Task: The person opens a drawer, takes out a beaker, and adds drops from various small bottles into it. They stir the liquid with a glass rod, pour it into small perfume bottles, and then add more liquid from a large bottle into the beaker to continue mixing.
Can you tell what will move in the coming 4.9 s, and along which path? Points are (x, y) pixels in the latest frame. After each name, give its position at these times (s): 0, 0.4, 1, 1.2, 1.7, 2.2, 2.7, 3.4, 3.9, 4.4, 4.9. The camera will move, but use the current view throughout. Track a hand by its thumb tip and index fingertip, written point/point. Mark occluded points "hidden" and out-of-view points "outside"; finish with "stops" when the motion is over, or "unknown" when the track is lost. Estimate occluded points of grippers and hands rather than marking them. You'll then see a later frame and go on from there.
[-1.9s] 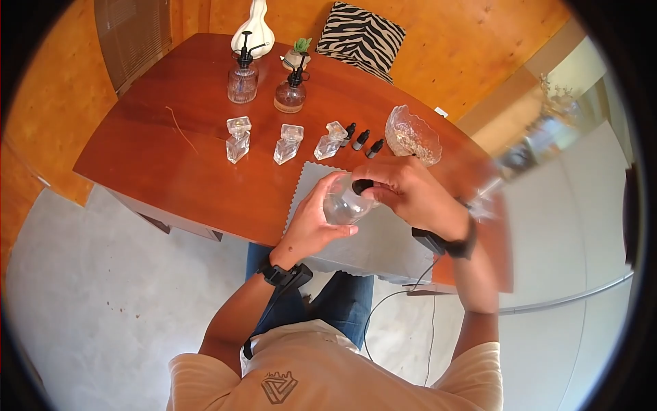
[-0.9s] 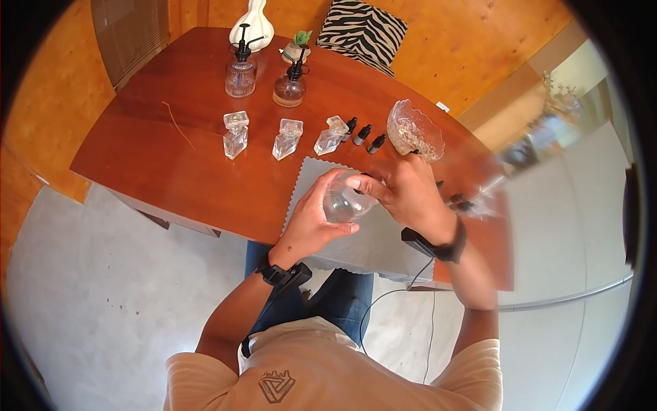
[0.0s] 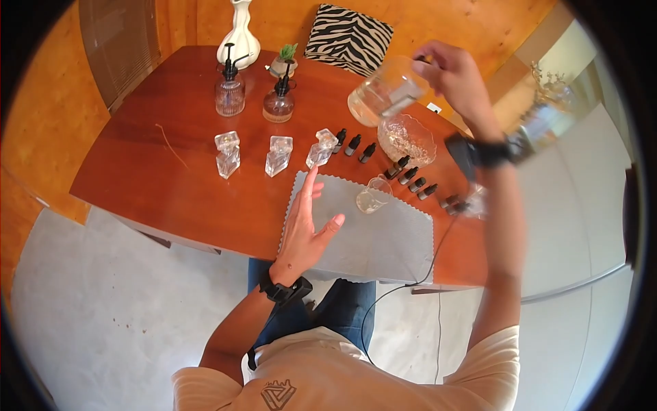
large clear bottle with black cap and white label: (387, 91) (353, 100) (348, 102) stops
thin glass stirring rod: hidden hidden hidden hidden hidden (508, 209) (429, 189) (399, 196) (404, 193) (406, 201) (410, 197)
left hand: (347, 219)/(312, 169) (330, 218)/(316, 174) (331, 216)/(322, 180) (332, 218)/(331, 191) (337, 225)/(340, 211) (339, 226)/(343, 214) (373, 213)/(369, 172) (385, 216)/(384, 187) (381, 214)/(381, 187) (381, 215)/(380, 186) (384, 216)/(383, 190)
right hand: (412, 67)/(415, 65) (362, 77)/(364, 73) (368, 72)/(371, 67) (436, 114)/(428, 111) (507, 215)/(505, 214) (523, 205)/(515, 208) (451, 180)/(440, 186) (406, 175)/(400, 186) (411, 175)/(402, 181) (415, 185)/(414, 194) (416, 178)/(416, 195)

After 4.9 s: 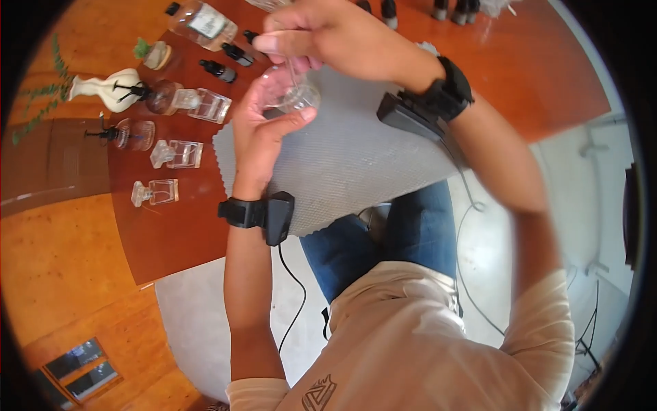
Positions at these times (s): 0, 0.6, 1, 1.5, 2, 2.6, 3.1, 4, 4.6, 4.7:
thin glass stirring rod: (292, 70) (262, 81) (266, 82) (266, 76) (267, 80) (270, 81) (265, 78) (260, 79) (270, 80) (274, 72)
right hand: (260, 40)/(307, 53) (253, 50)/(283, 60) (259, 49)/(281, 67) (256, 43)/(283, 64) (259, 51)/(284, 68) (263, 58)/(283, 70) (259, 57)/(277, 70) (242, 68)/(277, 70) (247, 60)/(281, 67) (252, 60)/(285, 65)

